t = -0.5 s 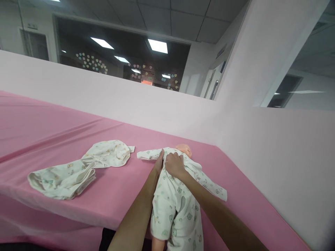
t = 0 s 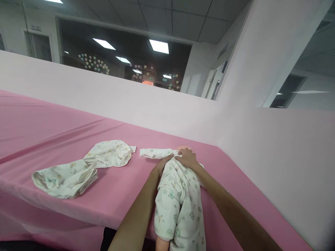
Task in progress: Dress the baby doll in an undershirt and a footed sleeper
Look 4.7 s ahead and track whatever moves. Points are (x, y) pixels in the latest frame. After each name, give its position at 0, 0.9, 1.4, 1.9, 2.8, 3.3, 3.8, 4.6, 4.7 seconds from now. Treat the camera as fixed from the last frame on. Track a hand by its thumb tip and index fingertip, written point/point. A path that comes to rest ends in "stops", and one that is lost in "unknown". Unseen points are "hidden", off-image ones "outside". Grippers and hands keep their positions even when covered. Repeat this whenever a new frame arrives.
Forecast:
white patterned baby shirt: (176, 158) (176, 158) (179, 156) (180, 157) (181, 163) (182, 168) (181, 171) (185, 169) (185, 170)
right hand: (177, 156)/(178, 156) (177, 150)/(177, 151) (172, 160)/(172, 160) (189, 163)/(189, 164) (200, 179)/(202, 179) (201, 182)/(203, 186) (202, 194)/(205, 202) (195, 186)/(193, 193) (194, 189)/(192, 194)

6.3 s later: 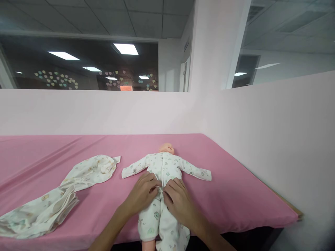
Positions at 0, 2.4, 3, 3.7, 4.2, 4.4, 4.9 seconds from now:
white patterned baby shirt: (164, 168) (169, 170) (169, 170) (170, 171) (169, 171) (169, 171) (171, 169)
left hand: (157, 186)/(161, 190) (165, 161)/(160, 158) (165, 160)/(159, 158) (164, 170)/(161, 165) (165, 172)/(161, 169) (164, 171)/(158, 168) (169, 171)/(168, 176)
right hand: (167, 191)/(165, 198) (183, 180)/(179, 181) (183, 180)/(179, 181) (183, 180)/(179, 181) (182, 180)/(179, 180) (182, 180)/(179, 181) (183, 176)/(180, 179)

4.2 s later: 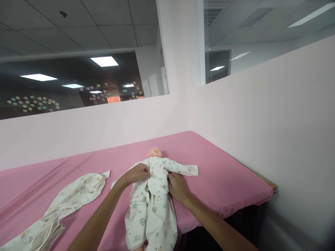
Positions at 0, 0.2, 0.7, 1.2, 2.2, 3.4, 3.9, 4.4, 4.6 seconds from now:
white patterned baby shirt: (156, 174) (156, 174) (158, 171) (157, 174) (165, 169) (174, 166) (178, 171) (182, 173) (190, 173)
left hand: (150, 176)/(145, 174) (149, 175)/(143, 173) (155, 174)/(154, 179) (147, 164)/(147, 165) (136, 165)/(134, 166) (130, 172)/(131, 174) (126, 174)/(128, 180) (168, 166)/(170, 163) (165, 167)/(164, 166)
right hand: (171, 180)/(168, 181) (170, 179)/(168, 182) (170, 175)/(168, 179) (155, 162)/(157, 164) (142, 159)/(143, 157) (138, 167)/(138, 161) (180, 157)/(180, 157) (197, 165)/(193, 162) (213, 156)/(211, 156)

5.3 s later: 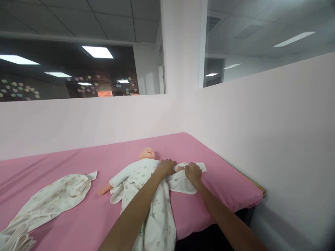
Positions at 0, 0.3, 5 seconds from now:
white patterned baby shirt: (183, 181) (183, 181) (202, 166)
white patterned baby pants: (151, 213) (151, 213) (143, 223)
right hand: (188, 165)/(187, 167) (191, 165)/(189, 167) (153, 195)/(145, 197)

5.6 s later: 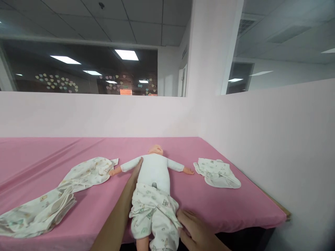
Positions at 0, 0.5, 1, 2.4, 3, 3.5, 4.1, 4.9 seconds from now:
white patterned baby pants: (155, 213) (157, 208) (157, 213) (158, 208) (158, 229) (167, 249) (173, 249) (152, 245)
right hand: (181, 226)/(176, 224) (172, 230)/(177, 187) unknown

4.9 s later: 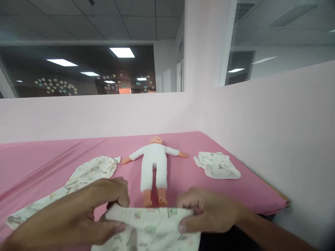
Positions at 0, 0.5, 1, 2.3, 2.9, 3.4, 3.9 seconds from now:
white patterned baby pants: (149, 231) (161, 190) (198, 174) (182, 146) (185, 154) (190, 154) (197, 182)
right hand: (180, 231)/(190, 225) (192, 156)/(201, 162) (181, 122)/(188, 125) (189, 116)/(197, 117) (186, 120)/(189, 112) (193, 113)/(192, 106) (195, 133)/(199, 134)

